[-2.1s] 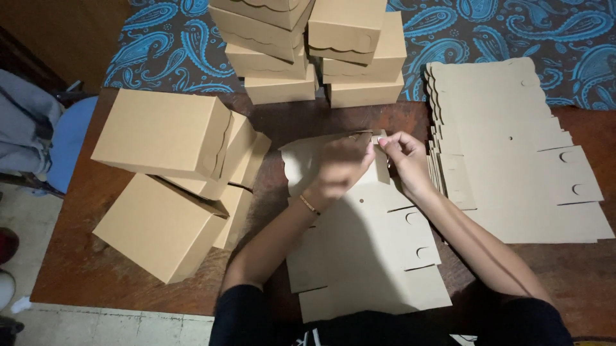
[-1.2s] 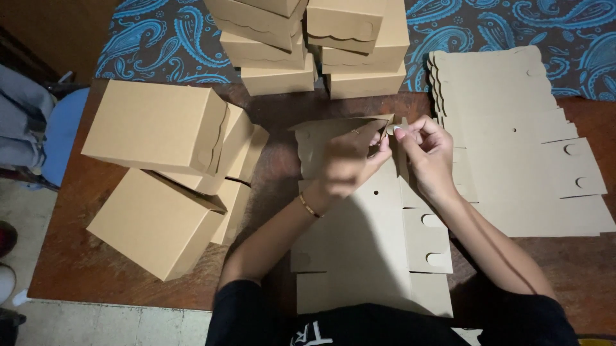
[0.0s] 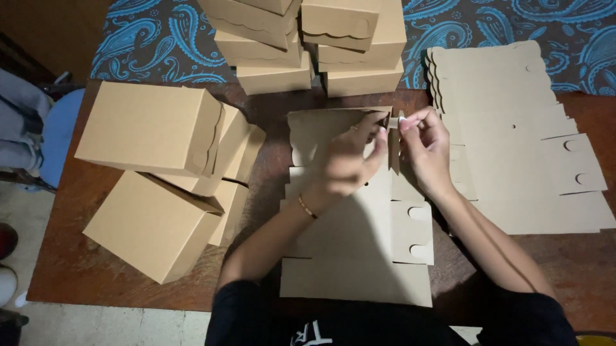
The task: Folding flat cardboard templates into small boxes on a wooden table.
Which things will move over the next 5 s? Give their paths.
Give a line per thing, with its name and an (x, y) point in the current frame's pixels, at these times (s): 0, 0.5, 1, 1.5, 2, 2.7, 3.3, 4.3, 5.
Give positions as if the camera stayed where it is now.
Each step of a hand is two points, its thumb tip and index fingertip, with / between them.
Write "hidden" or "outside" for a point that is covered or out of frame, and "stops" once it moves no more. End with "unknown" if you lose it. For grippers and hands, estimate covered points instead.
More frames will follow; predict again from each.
brown cardboard box template: (356, 205) (352, 207) (350, 209) (350, 209) (349, 209) (377, 182) (399, 206) (394, 211) (393, 212)
left hand: (382, 132)/(383, 118) (375, 127)/(373, 121) (378, 130)/(370, 128) (381, 139)/(371, 126) (380, 142)/(381, 121) (339, 105)/(335, 76) (377, 145)/(395, 102) (387, 141)/(376, 145) (388, 144)/(376, 152)
right hand: (406, 121)/(405, 124) (394, 123)/(396, 124) (390, 126)/(389, 129) (389, 127)/(389, 128) (388, 131)/(394, 123) (441, 95)/(453, 84) (427, 134)/(408, 116) (406, 145)/(410, 127) (403, 147)/(415, 134)

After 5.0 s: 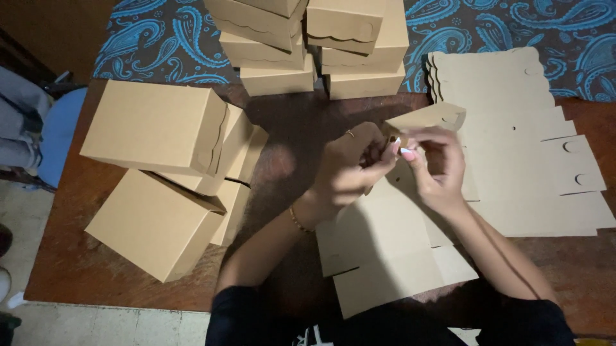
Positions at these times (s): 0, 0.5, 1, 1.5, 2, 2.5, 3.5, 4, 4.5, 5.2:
brown cardboard box template: (397, 211) (395, 211) (398, 211) (398, 209) (397, 210) (392, 198) (379, 205) (379, 205) (365, 197) (365, 198)
left hand: (393, 145)/(380, 153) (401, 150)/(394, 159) (410, 162)/(384, 155) (399, 149)/(382, 160) (391, 143)/(376, 159) (365, 133)/(353, 139) (326, 128)/(320, 143) (324, 129)/(320, 140) (312, 122)/(309, 136) (316, 119)/(311, 134)
right hand: (406, 148)/(419, 135) (410, 158)/(402, 137) (412, 159)/(416, 156) (401, 147)/(402, 149) (398, 151)/(400, 149) (393, 142)/(384, 138) (428, 105)/(424, 107) (421, 109)/(418, 108) (422, 108)/(418, 108) (417, 113)/(413, 113)

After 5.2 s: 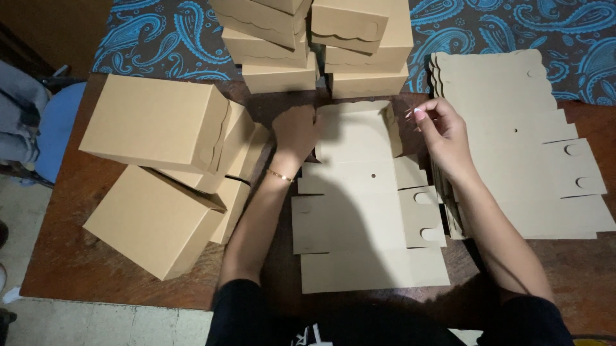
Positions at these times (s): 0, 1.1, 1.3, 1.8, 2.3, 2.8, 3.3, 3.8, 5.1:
brown cardboard box template: (366, 196) (364, 194) (361, 195) (343, 200) (349, 193) (349, 188) (346, 194) (344, 187) (338, 188)
left hand: (318, 116)/(312, 131) (328, 111)/(314, 105) (362, 136)/(346, 123) (387, 140)/(361, 173) (373, 156)/(360, 162) (380, 161)/(378, 151) (372, 177)/(373, 183) (391, 173)/(381, 175) (368, 164)/(365, 178)
right hand: (420, 112)/(416, 112) (394, 156)/(401, 151) (398, 163)/(399, 142) (385, 172)/(398, 160) (409, 191)/(420, 186) (406, 163)/(412, 177) (399, 160)/(406, 171) (397, 160)/(396, 172) (399, 166)/(398, 171)

